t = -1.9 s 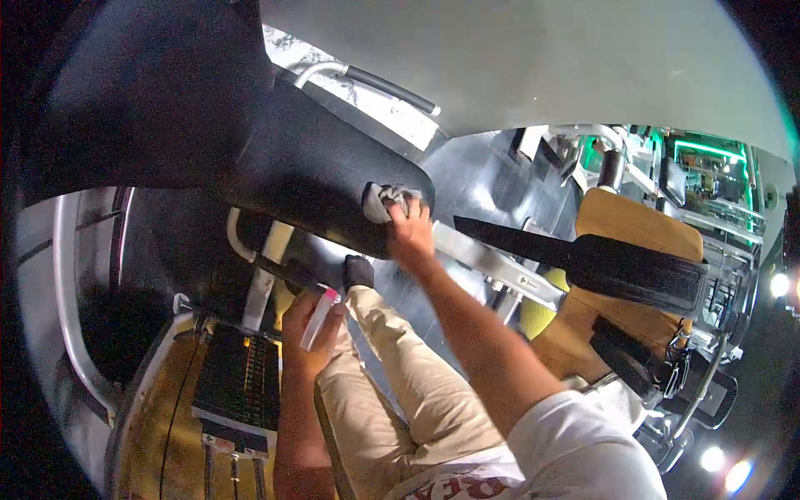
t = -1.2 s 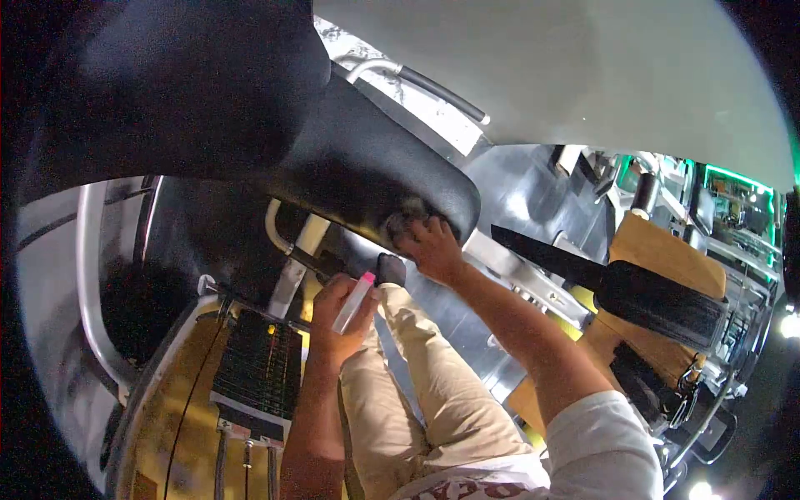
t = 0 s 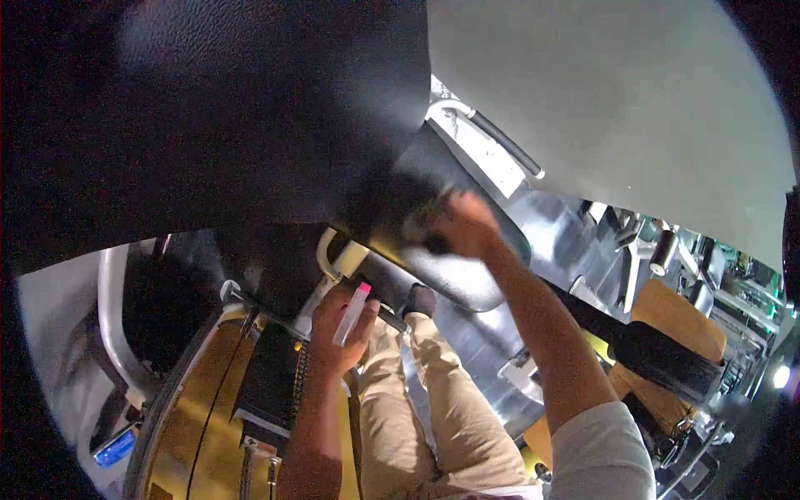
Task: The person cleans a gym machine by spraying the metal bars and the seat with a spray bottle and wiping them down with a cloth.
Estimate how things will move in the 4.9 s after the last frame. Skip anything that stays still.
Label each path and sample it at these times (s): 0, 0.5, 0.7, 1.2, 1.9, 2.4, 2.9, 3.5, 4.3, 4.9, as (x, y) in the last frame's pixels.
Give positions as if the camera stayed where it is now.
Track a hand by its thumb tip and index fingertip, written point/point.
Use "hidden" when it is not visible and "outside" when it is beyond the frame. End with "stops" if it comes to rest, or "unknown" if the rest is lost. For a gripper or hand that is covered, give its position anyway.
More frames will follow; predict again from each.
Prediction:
grey cleaning cloth: (428, 219) (415, 214) (457, 145) (442, 127) (391, 226) (428, 159) (484, 167) (452, 158) (533, 376) (668, 492)
clear spray bottle with pink nozzle: (351, 315) (365, 299) (358, 298) (320, 312) (343, 322) (370, 328) (383, 308) (348, 332) outside hidden
left hand: (374, 306)/(363, 306) (383, 286)/(370, 285) (380, 285)/(364, 287) (345, 298)/(333, 290) (371, 309)/(353, 313) (395, 316)/(377, 317) (408, 303)/(388, 302) (374, 320)/(360, 321) outside unknown
right hand: (442, 226)/(440, 210) (430, 233)/(420, 224) (451, 164)/(460, 146) (425, 152)/(434, 140) (407, 265)/(385, 256) (417, 206)/(410, 183) (478, 189)/(488, 166) (448, 193)/(448, 172) (536, 387)/(536, 363) outside/(670, 487)

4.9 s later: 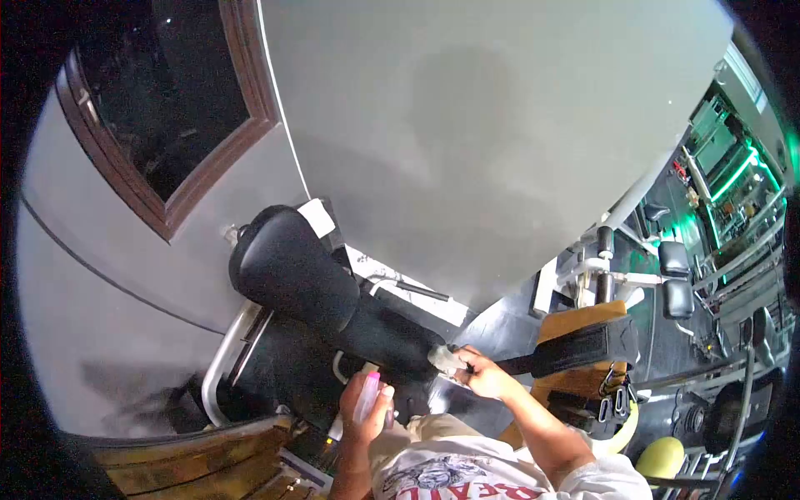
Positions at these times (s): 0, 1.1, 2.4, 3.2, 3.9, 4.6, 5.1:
grey cleaning cloth: (448, 361) (360, 359) outside outside outside outside hidden
clear spray bottle with pink nozzle: (366, 397) (293, 409) outside outside outside hidden hidden
left hand: (390, 390)/(381, 388) (314, 393)/(303, 387) outside outside outside unknown
right hand: (456, 375)/(451, 360) (376, 375)/(364, 360) outside outside outside outside unknown

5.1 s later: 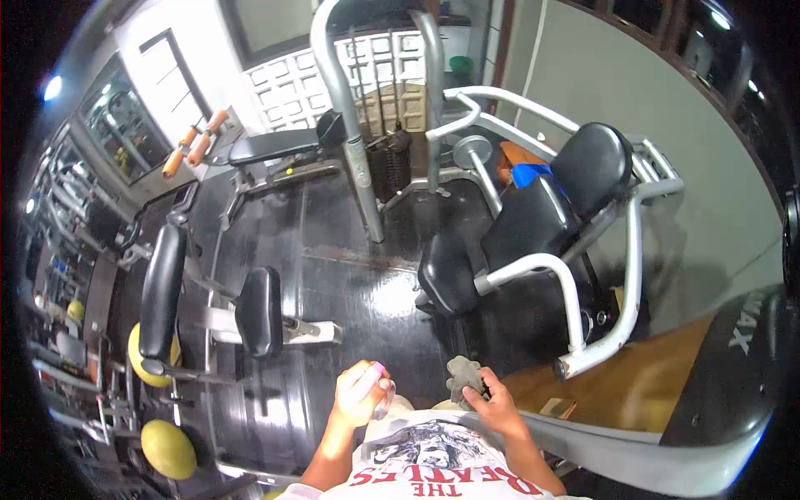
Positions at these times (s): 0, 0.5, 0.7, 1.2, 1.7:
grey cleaning cloth: (465, 379) (473, 450) (456, 488) outside outside
clear spray bottle with pink nozzle: (371, 386) (402, 416) (407, 452) outside outside
left hand: (387, 384)/(386, 378) (424, 426)/(418, 422) (423, 466)/(421, 460) outside outside
right hand: (465, 392)/(467, 382) (465, 460)/(475, 449) (444, 498)/(457, 490) outside outside

